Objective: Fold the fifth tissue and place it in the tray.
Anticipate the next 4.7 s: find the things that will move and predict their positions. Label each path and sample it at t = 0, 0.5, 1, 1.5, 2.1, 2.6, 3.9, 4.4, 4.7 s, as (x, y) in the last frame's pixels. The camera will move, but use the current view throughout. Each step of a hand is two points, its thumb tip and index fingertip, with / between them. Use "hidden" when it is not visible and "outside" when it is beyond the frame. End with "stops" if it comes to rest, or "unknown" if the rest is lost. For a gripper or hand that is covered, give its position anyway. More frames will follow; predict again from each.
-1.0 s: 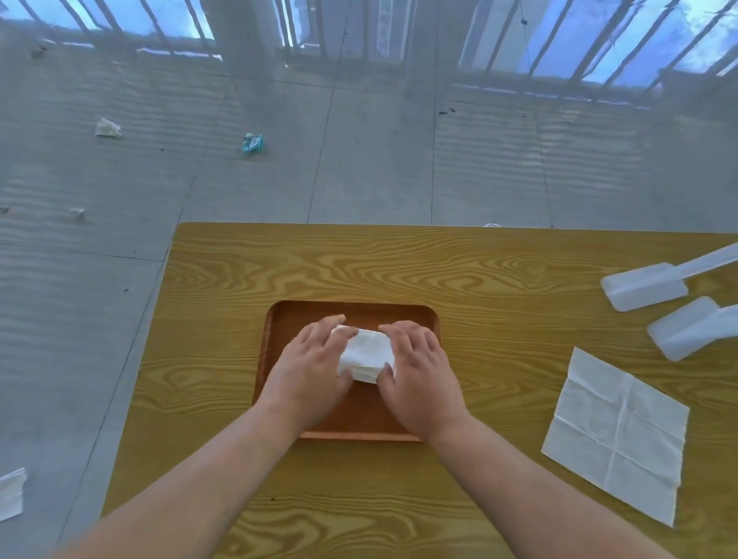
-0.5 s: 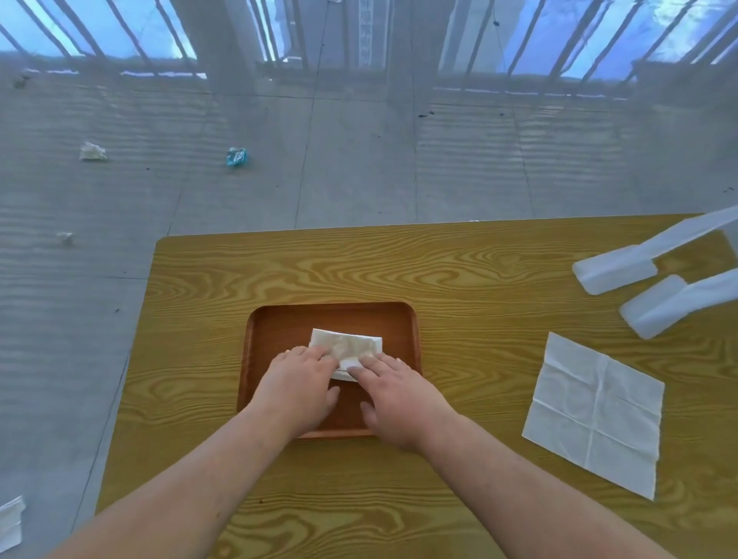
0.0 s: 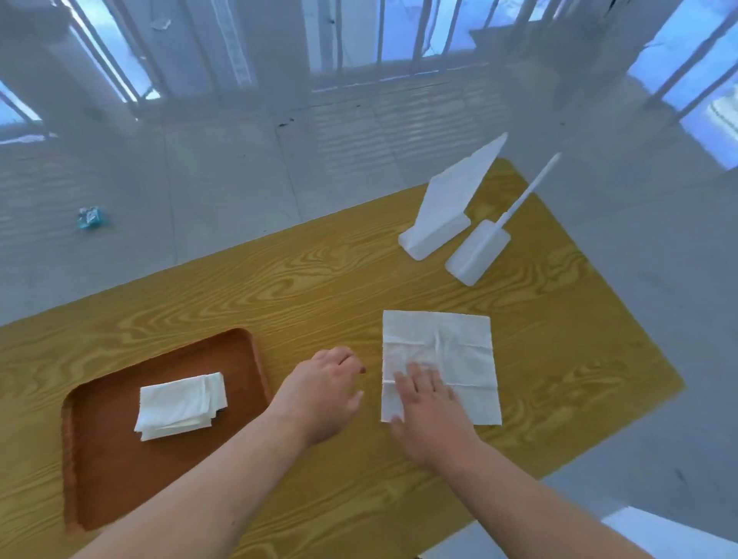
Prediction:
white paper tissue: (441, 365) (427, 380) (418, 376) (382, 353) (283, 308) (267, 311) (242, 340) (238, 331) (222, 325)
left hand: (364, 384)/(365, 360) (404, 373)/(390, 363) (392, 363)/(379, 364) (362, 340)/(352, 320) (224, 302)/(219, 271) (194, 284)/(184, 289) (213, 327)/(210, 296) (211, 323)/(206, 313) (210, 321)/(205, 308)
right hand: (394, 411)/(398, 366) (467, 397)/(446, 367) (453, 383)/(462, 383) (427, 346)/(432, 345) (332, 280)/(348, 236) (333, 297)/(333, 304) (243, 334)/(237, 332) (259, 315)/(251, 290) (249, 307)/(253, 315)

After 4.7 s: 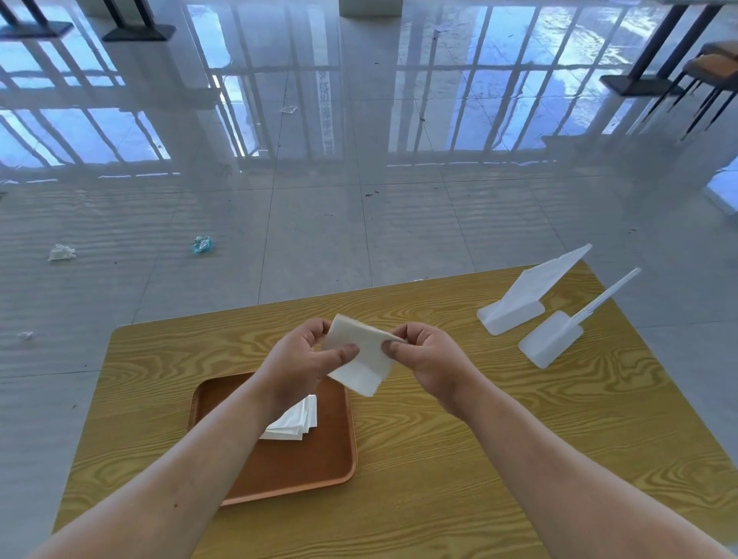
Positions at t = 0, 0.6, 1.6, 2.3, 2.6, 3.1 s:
white paper tissue: (360, 354) (330, 352) (275, 412) (280, 419) (273, 416) (273, 416)
left hand: (357, 349)/(349, 338) (302, 355)/(320, 352) (271, 442)/(273, 404) (271, 440)/(279, 385) (274, 449)/(266, 394) (272, 449)/(270, 408)
right hand: (383, 344)/(384, 351) (351, 351)/(337, 346) (275, 442)/(281, 404) (292, 435)/(289, 384) (272, 439)/(275, 387) (265, 449)/(280, 408)

